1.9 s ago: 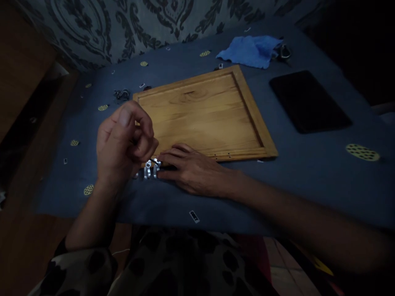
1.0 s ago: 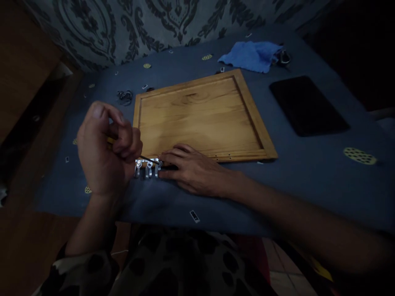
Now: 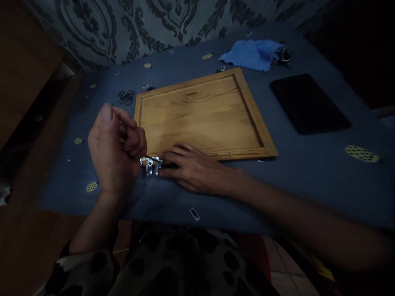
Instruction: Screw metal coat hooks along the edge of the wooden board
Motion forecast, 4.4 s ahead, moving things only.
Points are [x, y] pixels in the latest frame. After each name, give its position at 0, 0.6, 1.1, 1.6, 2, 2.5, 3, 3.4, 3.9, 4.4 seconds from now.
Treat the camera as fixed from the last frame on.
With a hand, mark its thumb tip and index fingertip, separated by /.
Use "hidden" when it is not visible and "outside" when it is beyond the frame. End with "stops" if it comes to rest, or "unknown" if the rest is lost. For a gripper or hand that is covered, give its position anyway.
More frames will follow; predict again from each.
yellow-handled screwdriver: [135, 150] [141, 149] hidden hidden hidden [145, 146] [138, 147] [132, 148] [127, 150] [134, 151]
left hand: [112, 91]/[132, 128] [140, 101]/[144, 132] [158, 118]/[160, 146] [159, 123]/[157, 158] [147, 116]/[154, 143] [148, 87]/[152, 142] [151, 90]/[152, 148] [127, 101]/[138, 150] [109, 88]/[131, 146] [126, 100]/[137, 149]

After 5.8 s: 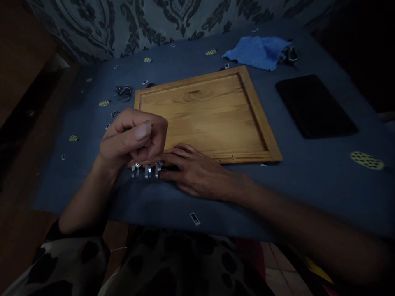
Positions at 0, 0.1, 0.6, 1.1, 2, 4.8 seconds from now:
yellow-handled screwdriver: hidden hidden [132, 150] [123, 148] [99, 144] [165, 127]
metal coat hook: hidden hidden hidden hidden [100, 117] [129, 102]
left hand: [153, 119]/[142, 160] [155, 119]/[141, 159] [114, 125]/[113, 155] [113, 100]/[113, 139] [59, 92]/[76, 131] [122, 99]/[128, 96]
right hand: [172, 181]/[158, 178] [172, 180]/[158, 177] [172, 181]/[157, 178] [173, 183]/[157, 177] [186, 155]/[171, 155] [171, 129]/[165, 129]

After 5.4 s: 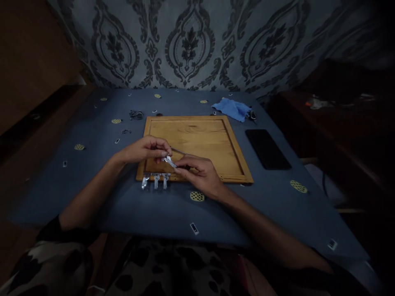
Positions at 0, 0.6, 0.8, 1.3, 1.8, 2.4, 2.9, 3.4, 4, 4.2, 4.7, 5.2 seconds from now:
metal coat hook: [170, 162] [179, 180] stops
left hand: [171, 157]/[170, 156] [175, 166]/[178, 161] [174, 190]/[183, 169] [177, 191]/[186, 167] [180, 189]/[187, 165] [173, 187]/[187, 161] [173, 186]/[187, 158] [174, 186]/[188, 158] stops
right hand: [174, 167]/[171, 167] [178, 187]/[176, 189] [177, 190]/[174, 191] [178, 188]/[174, 194] [178, 188]/[174, 195] [189, 184]/[180, 180] [190, 183]/[178, 180] [188, 185]/[177, 181] [190, 185]/[178, 181] [189, 184]/[177, 182] [187, 186]/[176, 181] [187, 188]/[176, 183]

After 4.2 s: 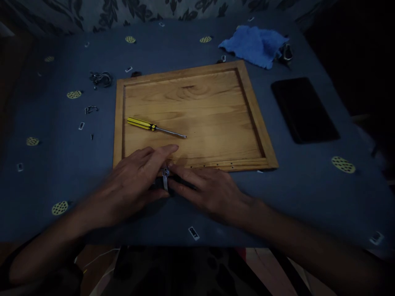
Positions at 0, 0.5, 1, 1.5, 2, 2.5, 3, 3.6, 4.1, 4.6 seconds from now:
left hand: [164, 185]/[178, 149] [162, 184]/[178, 150] [163, 184]/[178, 149] [163, 185]/[179, 150] [164, 184]/[178, 150] [162, 190]/[175, 147] [163, 187]/[175, 148] [141, 156]/[139, 119] [124, 131]/[123, 109] [130, 135]/[127, 118]

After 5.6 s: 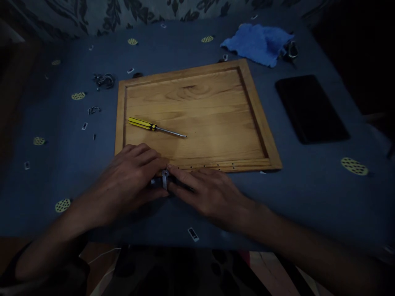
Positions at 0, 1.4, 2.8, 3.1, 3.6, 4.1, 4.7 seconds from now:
small screw: hidden hidden hidden hidden hidden [119, 123] [164, 164]
left hand: [166, 184]/[168, 171] [88, 112]/[91, 106] [92, 119]/[86, 112] [92, 122]/[85, 116] [78, 119]/[81, 118] [118, 127]/[121, 123] [166, 161]/[163, 162]
right hand: [177, 187]/[167, 181] [184, 185]/[168, 185] [193, 183]/[166, 185] [192, 184]/[164, 184] [183, 184]/[167, 184] [176, 188]/[170, 184] [177, 187]/[171, 184]

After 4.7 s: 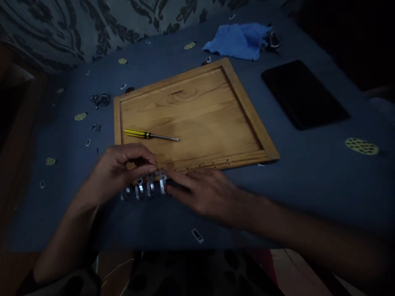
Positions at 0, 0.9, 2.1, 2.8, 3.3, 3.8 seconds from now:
small screw: [157, 169] [163, 175] hidden hidden hidden hidden
left hand: [158, 166]/[155, 167] [164, 173]/[163, 173] [160, 182]/[163, 168] [163, 192]/[159, 157] stops
right hand: [174, 190]/[170, 187] [175, 190]/[170, 187] [175, 190]/[169, 187] [172, 192]/[165, 186] [174, 187]/[164, 184] [170, 183]/[163, 182]

